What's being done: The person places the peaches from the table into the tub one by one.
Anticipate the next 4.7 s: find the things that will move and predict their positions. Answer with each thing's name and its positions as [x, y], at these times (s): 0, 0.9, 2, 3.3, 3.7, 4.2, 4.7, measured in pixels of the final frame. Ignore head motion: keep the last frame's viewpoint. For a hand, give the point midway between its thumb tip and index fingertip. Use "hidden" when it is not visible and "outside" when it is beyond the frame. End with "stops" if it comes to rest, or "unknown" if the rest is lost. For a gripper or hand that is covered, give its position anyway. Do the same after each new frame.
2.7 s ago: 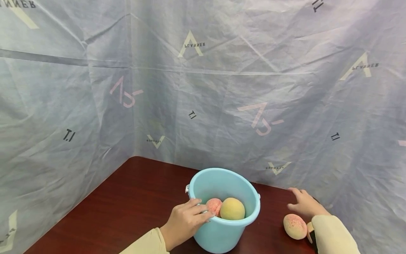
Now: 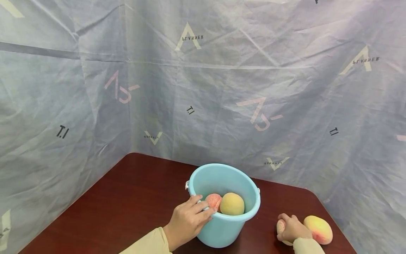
pink speckled peach: [285, 231] [281, 214] [287, 183] [258, 184] [249, 182] [240, 181] [229, 181]
right hand: [280, 230] [275, 211] [280, 181] [254, 185] [246, 183] [238, 182] [226, 184]

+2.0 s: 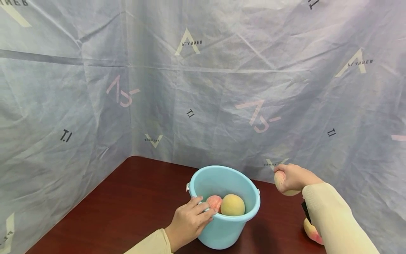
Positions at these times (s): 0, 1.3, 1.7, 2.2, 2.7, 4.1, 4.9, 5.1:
pink speckled peach: [285, 183] [257, 184] [248, 182] [240, 181] [229, 181] [210, 193] stops
right hand: [279, 181] [253, 185] [246, 183] [238, 183] [226, 184] [217, 176] [229, 180] [233, 181]

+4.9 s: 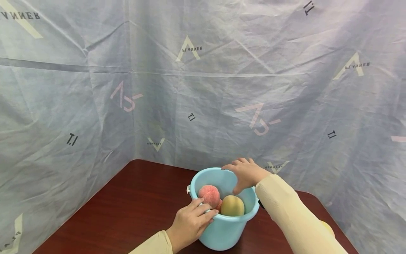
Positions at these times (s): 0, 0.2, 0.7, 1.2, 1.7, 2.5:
right hand: [229, 181] [233, 182] [249, 182] [257, 188] [270, 208] [272, 224]

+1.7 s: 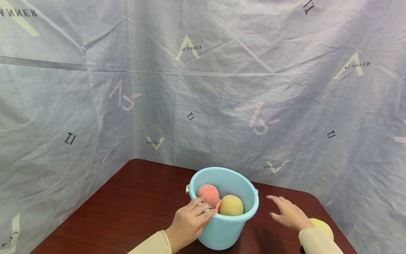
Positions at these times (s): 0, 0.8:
right hand: [269, 207] [271, 223]

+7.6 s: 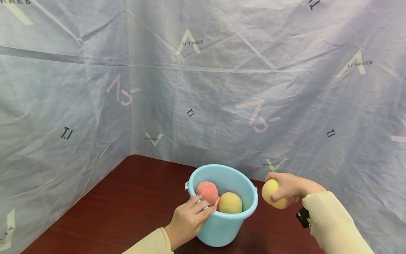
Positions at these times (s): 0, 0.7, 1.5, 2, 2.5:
yellow peach with pink blush: [277, 194] [250, 183] [231, 177] [229, 177] [228, 181]
right hand: [272, 195] [243, 184] [225, 179] stops

